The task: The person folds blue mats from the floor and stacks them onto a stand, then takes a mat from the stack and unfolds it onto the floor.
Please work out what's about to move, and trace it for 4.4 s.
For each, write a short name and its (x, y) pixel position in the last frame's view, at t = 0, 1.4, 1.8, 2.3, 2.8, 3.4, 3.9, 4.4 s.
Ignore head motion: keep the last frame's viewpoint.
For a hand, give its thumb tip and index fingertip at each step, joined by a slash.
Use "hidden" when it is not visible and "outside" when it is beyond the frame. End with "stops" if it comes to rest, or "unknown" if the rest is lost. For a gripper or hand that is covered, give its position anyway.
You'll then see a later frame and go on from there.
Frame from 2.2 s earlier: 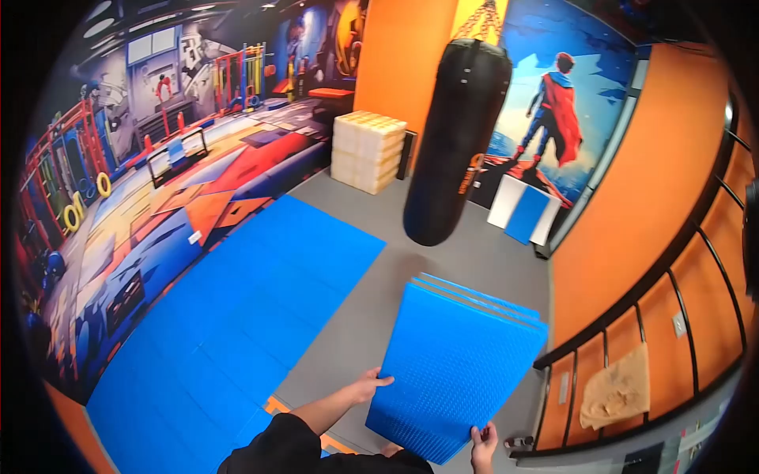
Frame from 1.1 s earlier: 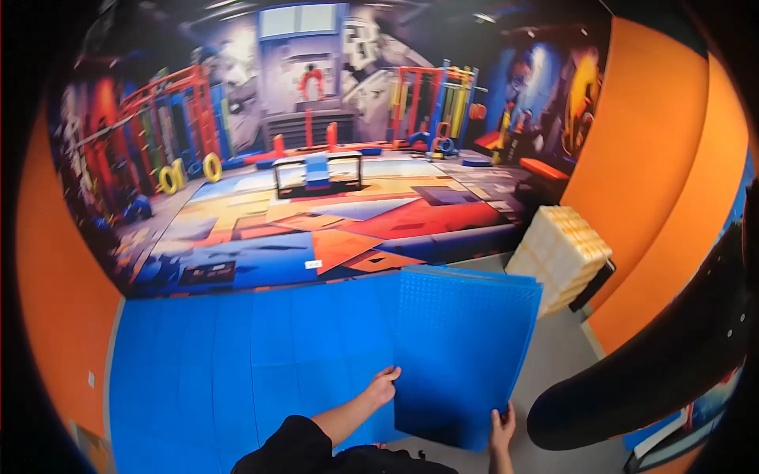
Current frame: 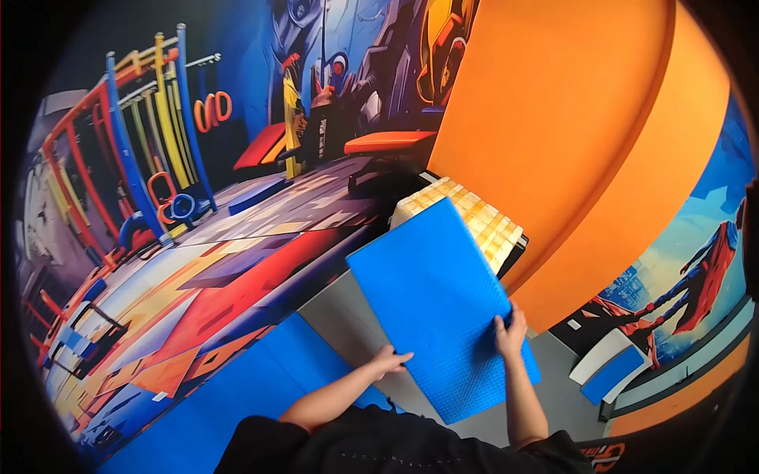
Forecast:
blue folding mat: (439, 308) (454, 203) hidden hidden hidden hidden hidden hidden
left hand: (411, 354)/(407, 349) (410, 306)/(401, 310) outside outside outside unknown
right hand: (498, 318)/(513, 301) (424, 244)/(420, 235) (364, 421)/(350, 427) outside unknown

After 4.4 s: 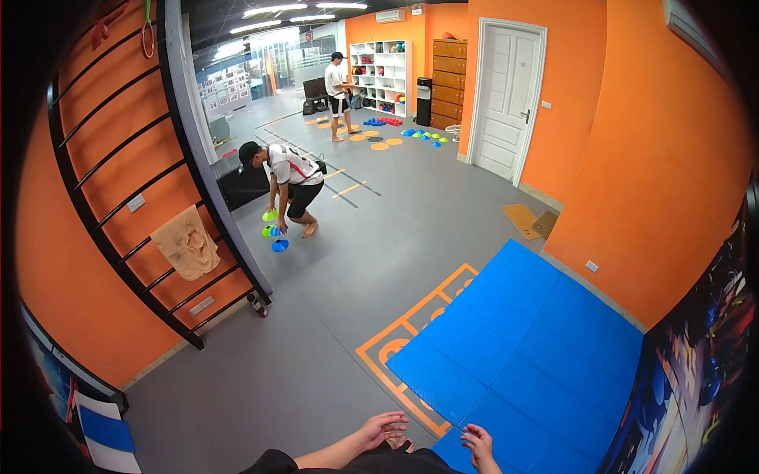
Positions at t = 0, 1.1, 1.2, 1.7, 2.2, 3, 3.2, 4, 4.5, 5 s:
blue folding mat: (477, 332) (477, 332) (477, 332) (477, 332) (477, 332) (477, 332) (477, 332) (439, 374) (436, 371) (429, 367)
left hand: (396, 417)/(403, 414) (71, 313)/(65, 237) (75, 324)/(67, 272) (110, 274)/(113, 252) (154, 211)/(164, 189) (404, 351)/(407, 358) (399, 347)/(401, 351) (413, 353)/(404, 344) (399, 344)/(401, 340) (399, 332)/(397, 322)

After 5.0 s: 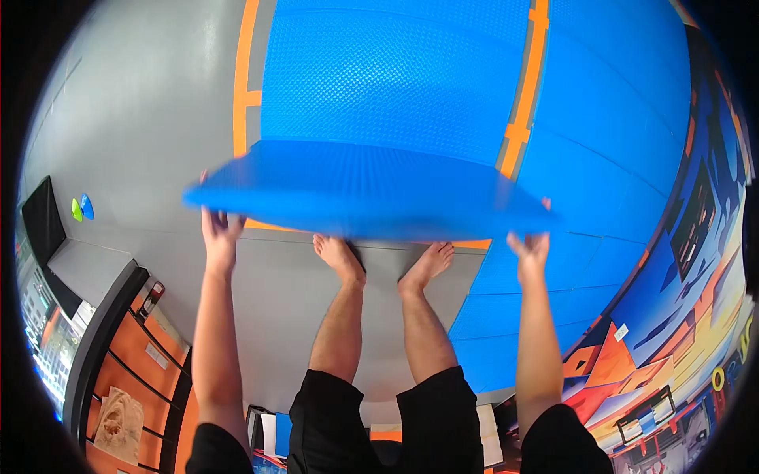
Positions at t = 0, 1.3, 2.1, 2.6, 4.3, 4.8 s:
blue folding mat: (382, 154) (363, 159) (355, 174) (309, 377) hidden hidden
left hand: (241, 210)/(215, 182) (221, 186)/(210, 166) (337, 242)/(329, 221) outside unknown
right hand: (512, 234)/(544, 204) (497, 244)/(504, 231) (435, 208)/(438, 189) (479, 445)/(516, 404) unknown

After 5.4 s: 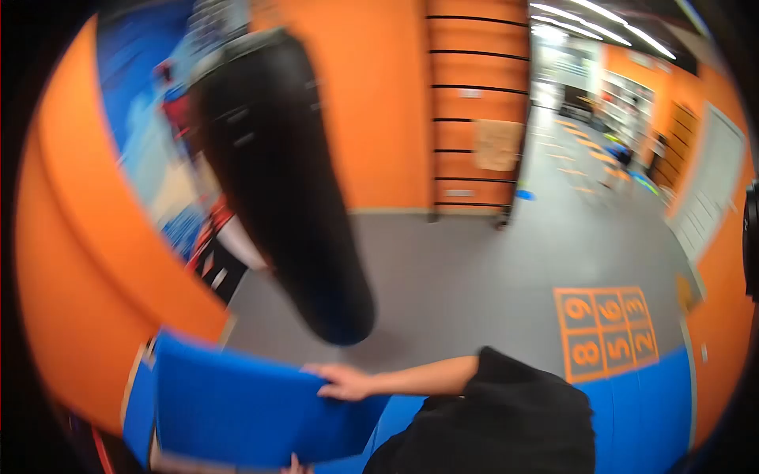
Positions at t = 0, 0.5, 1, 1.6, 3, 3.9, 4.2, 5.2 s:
blue folding mat: (261, 405) (223, 366) (177, 392) (142, 404) (224, 449) stops
blue folding mat: (397, 418) (397, 418) (397, 418) (397, 418) (397, 418) (397, 418) (397, 418) (361, 432)
left hand: (296, 450)/(282, 443) (225, 421)/(218, 416) (189, 417)/(190, 419) (146, 416)/(152, 422) (281, 472)/(286, 472) (258, 450)/(264, 449) (264, 423)/(269, 422) (352, 394)/(358, 388)
right hand: (322, 394)/(306, 369) (253, 355)/(250, 338) (162, 351)/(153, 341) (116, 373)/(109, 369) outside outside outside (342, 463)/(349, 473)

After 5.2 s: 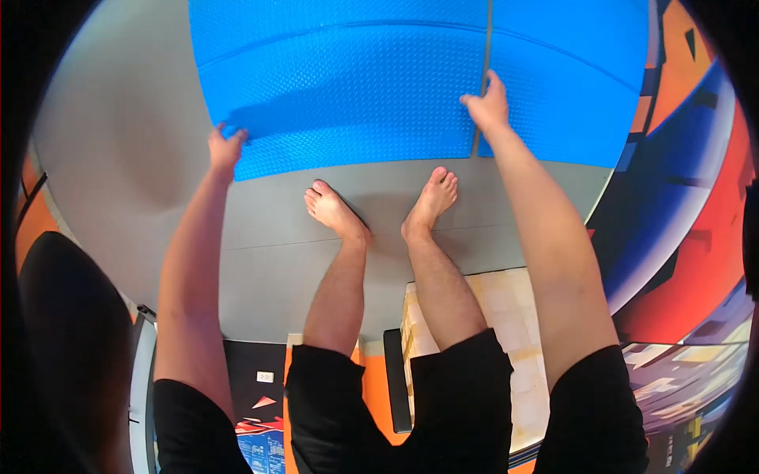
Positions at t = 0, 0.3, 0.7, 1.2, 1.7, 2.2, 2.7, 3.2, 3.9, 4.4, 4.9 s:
blue folding mat: (344, 65) (333, 72) (261, 59) (292, 51) (321, 104) (285, 189) (243, 118) (280, 115) (329, 386) hidden outside
left hand: (244, 132)/(227, 124) (224, 115)/(208, 116) (207, 222)/(198, 205) (193, 126)/(180, 119) (225, 147)/(224, 139) (214, 319)/(221, 303) (186, 217)/(179, 209) (288, 162)/(278, 165) (313, 406)/(284, 356) unknown
right hand: (465, 95)/(490, 74) (462, 79)/(491, 65) (519, 171)/(537, 155) (483, 67)/(500, 56) (474, 97)/(503, 88) (515, 199)/(529, 166) (450, 43)/(462, 40) (432, 103)/(453, 83) (547, 399)/(580, 360) unknown

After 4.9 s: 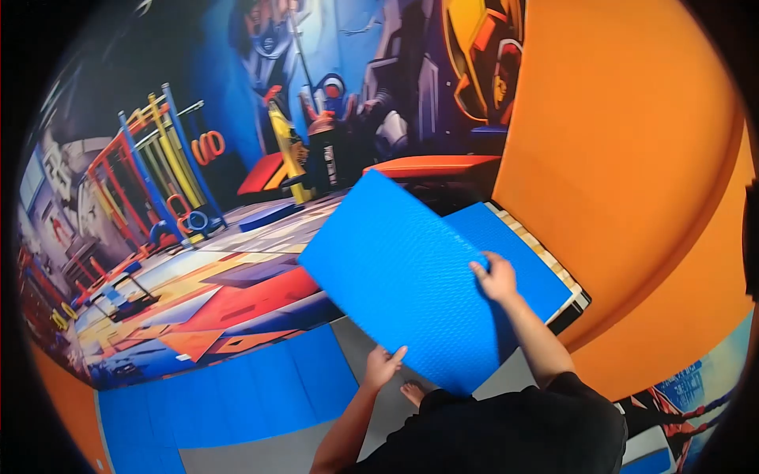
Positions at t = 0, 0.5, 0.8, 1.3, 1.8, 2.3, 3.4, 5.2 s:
blue folding mat: (403, 282) (503, 255) (497, 253) (490, 247) hidden hidden hidden hidden
left hand: (406, 349)/(400, 346) (497, 277)/(489, 280) (493, 275)/(483, 282) (447, 307)/(445, 305) (254, 436)/(256, 431) outside unknown
right hand: (473, 264)/(482, 255) (542, 237)/(549, 240) (531, 242)/(536, 246) (504, 248)/(510, 234) (253, 420)/(236, 414) (178, 458)/(171, 459) unknown

